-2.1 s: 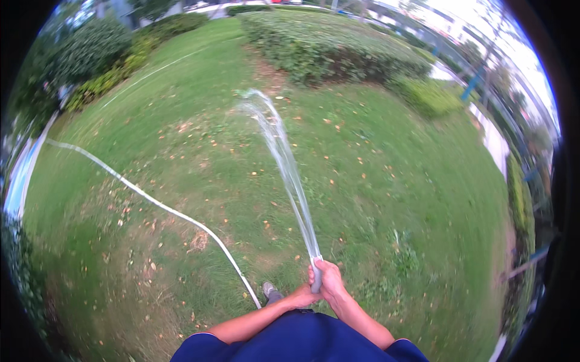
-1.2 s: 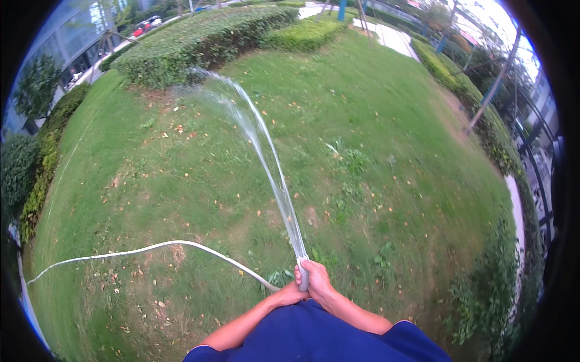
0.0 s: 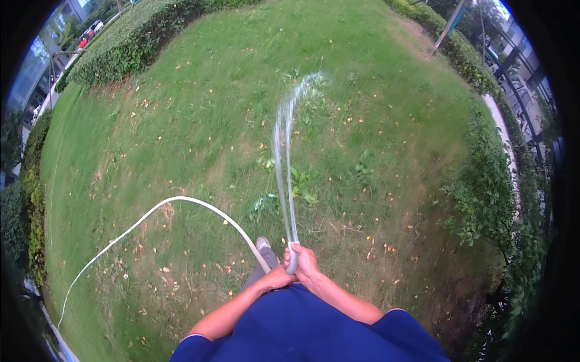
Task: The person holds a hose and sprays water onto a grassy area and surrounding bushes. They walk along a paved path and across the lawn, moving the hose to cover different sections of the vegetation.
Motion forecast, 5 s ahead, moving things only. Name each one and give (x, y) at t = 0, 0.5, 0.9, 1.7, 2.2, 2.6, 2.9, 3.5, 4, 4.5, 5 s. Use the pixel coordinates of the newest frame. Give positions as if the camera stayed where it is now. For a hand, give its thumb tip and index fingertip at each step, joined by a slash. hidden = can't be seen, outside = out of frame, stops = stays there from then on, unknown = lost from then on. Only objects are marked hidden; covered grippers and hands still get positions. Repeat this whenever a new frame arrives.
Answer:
white garden hose: (176, 198) (179, 204) (172, 205) (166, 210) (158, 215) (159, 217) (164, 217) (173, 222) (177, 224) (181, 219) (182, 219)
left hand: (302, 277)/(298, 278) (299, 292)/(293, 292) (292, 296)/(289, 295) (286, 289)/(284, 288) (288, 277)/(287, 274) (293, 257)/(299, 262) (280, 246)/(285, 254) (277, 250)/(278, 263) (281, 261)/(275, 273) (284, 247)/(279, 258) (268, 243)/(268, 255)
right hand: (294, 244)/(287, 250) (300, 259)/(295, 263) (293, 264)/(287, 267) (283, 257)/(277, 261) (292, 249)/(285, 251) (300, 247)/(291, 248) (287, 242)/(278, 243) (248, 278)/(248, 268) (240, 279)/(242, 273) (242, 267)/(242, 269) (241, 274)/(242, 273)

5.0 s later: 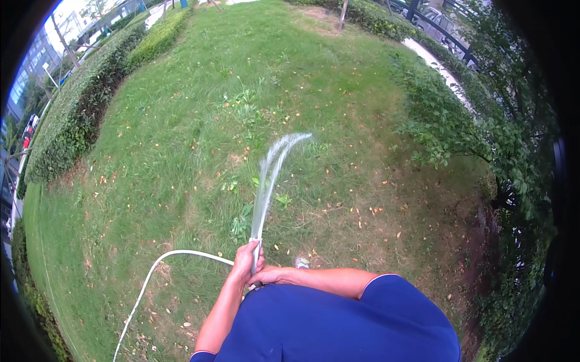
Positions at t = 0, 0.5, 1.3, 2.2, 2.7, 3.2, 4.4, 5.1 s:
white garden hose: (173, 252) (160, 256) (127, 276) (128, 245) (137, 230) (127, 232) (118, 259) (119, 256)
left hand: (255, 241)/(260, 251) (235, 251)/(247, 257) (189, 272)/(201, 273) (193, 233)/(204, 243) (188, 223)/(201, 230) (174, 203)/(183, 210) (192, 198)/(199, 210) (185, 203)/(193, 213)
right hand: (246, 283)/(247, 281) (247, 286)/(249, 280) (215, 297)/(219, 291) (212, 275)/(211, 269) (214, 265)/(215, 261) (192, 243)/(193, 238) (213, 243)/(216, 232) (210, 245)/(209, 238)

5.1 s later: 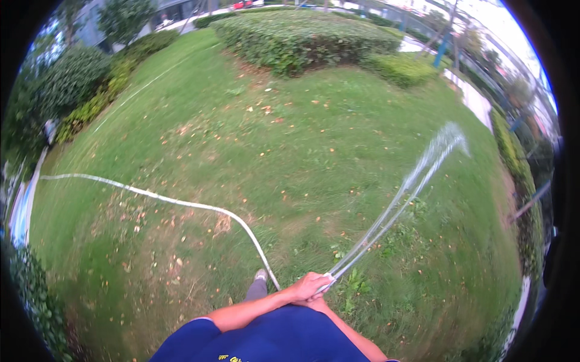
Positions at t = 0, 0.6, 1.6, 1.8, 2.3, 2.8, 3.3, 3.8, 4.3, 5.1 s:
white garden hose: (222, 211) (241, 213) (272, 229) (276, 233) (281, 234) (282, 232) (282, 231) (281, 233) (276, 231) (259, 220)
left hand: (330, 278)/(323, 290) (312, 269)/(312, 281) (341, 288)/(334, 299) (340, 287)/(333, 298) (337, 284)/(330, 292) (330, 280)/(325, 289) (319, 269)/(320, 280) (324, 290)/(326, 296) (321, 313)/(323, 312) (312, 316)/(316, 315)
right hand: (291, 300)/(296, 295) (282, 299)/(286, 295) (293, 302)/(297, 299) (293, 302)/(297, 298) (293, 299)/(297, 301) (291, 299)/(295, 303) (301, 293)/(298, 298) (335, 286)/(325, 287) (339, 293)/(330, 294) (321, 287)/(315, 293)

